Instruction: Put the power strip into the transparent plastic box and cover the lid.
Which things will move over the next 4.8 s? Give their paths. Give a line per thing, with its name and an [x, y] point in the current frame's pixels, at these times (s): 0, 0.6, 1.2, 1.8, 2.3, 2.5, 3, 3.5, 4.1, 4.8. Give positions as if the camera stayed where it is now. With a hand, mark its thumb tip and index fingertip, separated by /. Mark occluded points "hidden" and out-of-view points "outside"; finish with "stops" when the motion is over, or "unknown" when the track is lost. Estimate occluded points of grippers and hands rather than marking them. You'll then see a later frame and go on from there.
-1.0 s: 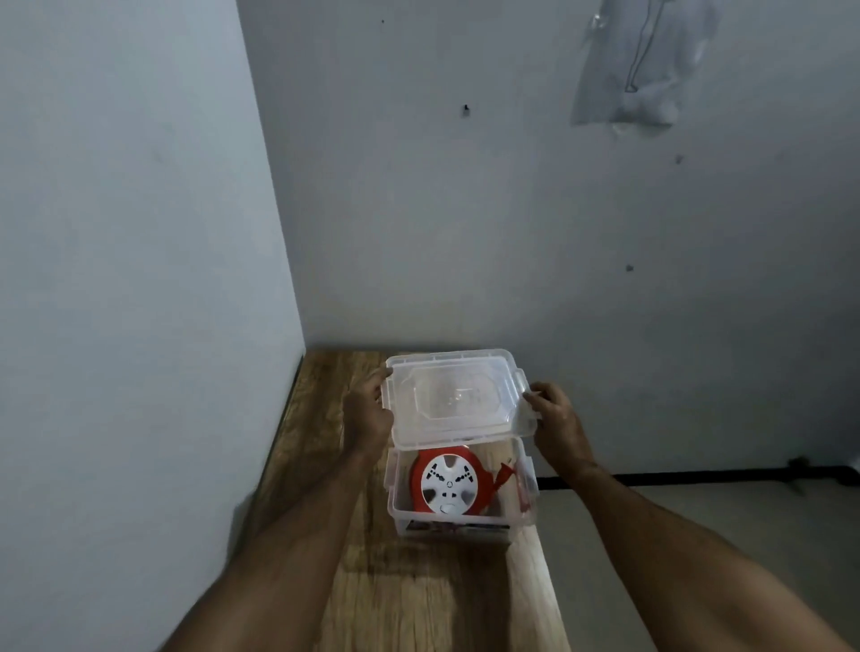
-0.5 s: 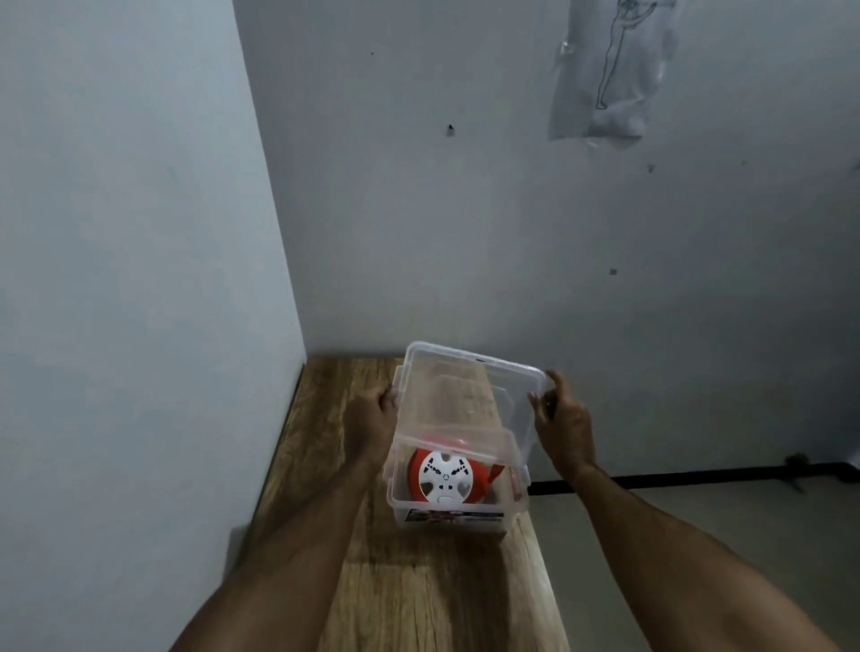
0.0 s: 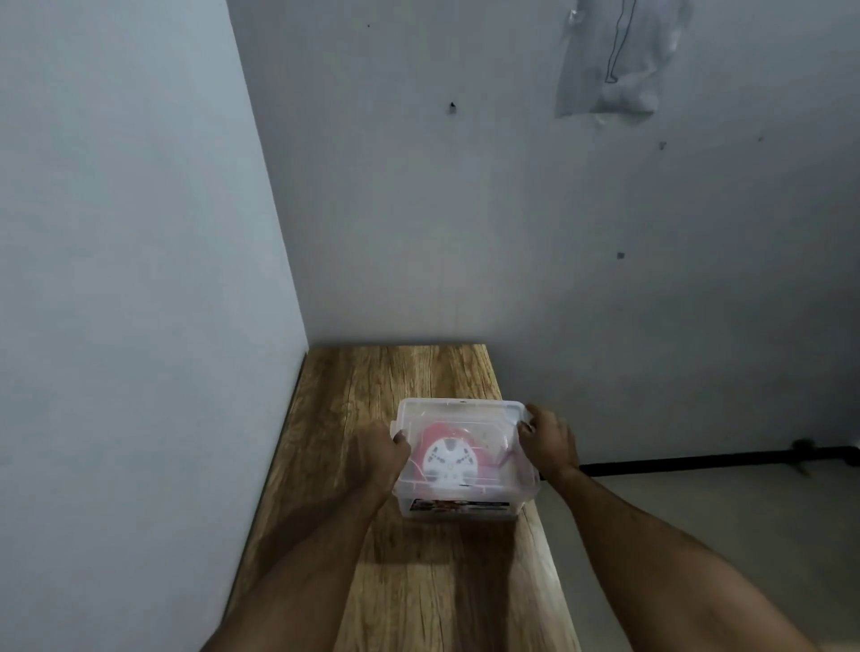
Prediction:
clear plastic lid: [464, 442] [459, 454] [460, 454] [427, 442] stops
transparent plastic box with red latches: [461, 475] [458, 476] [459, 477] [429, 460] stops
round red and white power strip: [450, 460] [450, 460] [450, 460] [450, 460] [450, 460] [450, 460] [450, 460] [450, 460] [450, 460] [413, 434]
left hand: [403, 429]/[390, 445] [403, 443]/[389, 454] [413, 448]/[392, 424] [435, 447]/[407, 410] [433, 453]/[407, 423] [434, 452]/[408, 421] [422, 452]/[406, 428] [381, 435]/[382, 447] [378, 429]/[372, 432] [396, 431]/[377, 444]
right hand: [525, 424]/[525, 412] [518, 436]/[517, 424] [516, 434]/[515, 422] [485, 413]/[481, 405] [483, 418]/[491, 430] [484, 424]/[491, 422] [426, 441]/[436, 414] [434, 438]/[435, 413] [430, 438]/[434, 414] [472, 429]/[492, 420]

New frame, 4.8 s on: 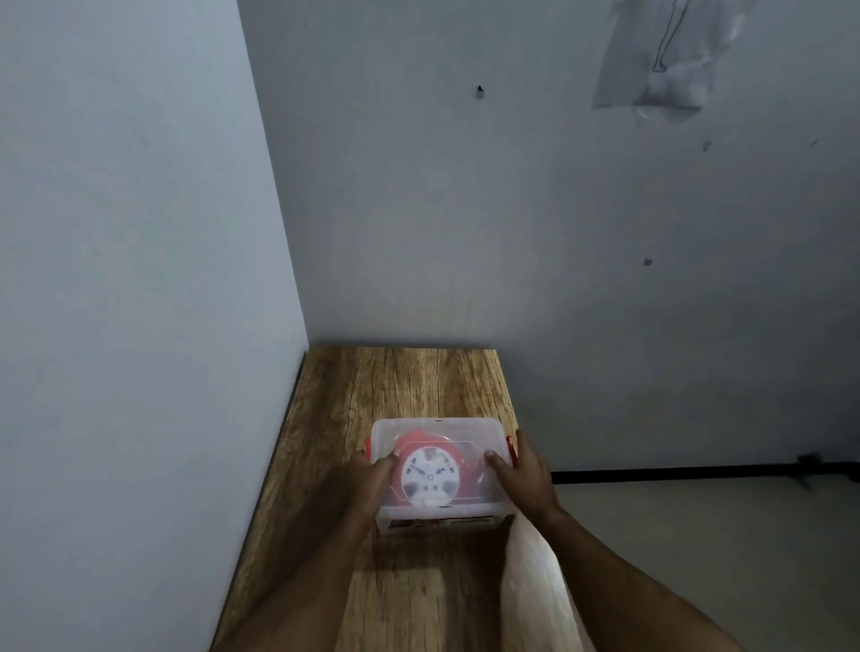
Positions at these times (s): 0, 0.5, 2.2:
clear plastic lid: [439, 464] [441, 455] [415, 345]
transparent plastic box with red latches: [439, 484] [441, 474] [414, 357]
round red and white power strip: [430, 475] [432, 460] [405, 320]
left hand: [404, 452]/[382, 463] [402, 451]/[394, 458] [388, 342]/[380, 352]
right hand: [486, 451]/[507, 440] [480, 446]/[491, 441] [443, 336]/[455, 338]

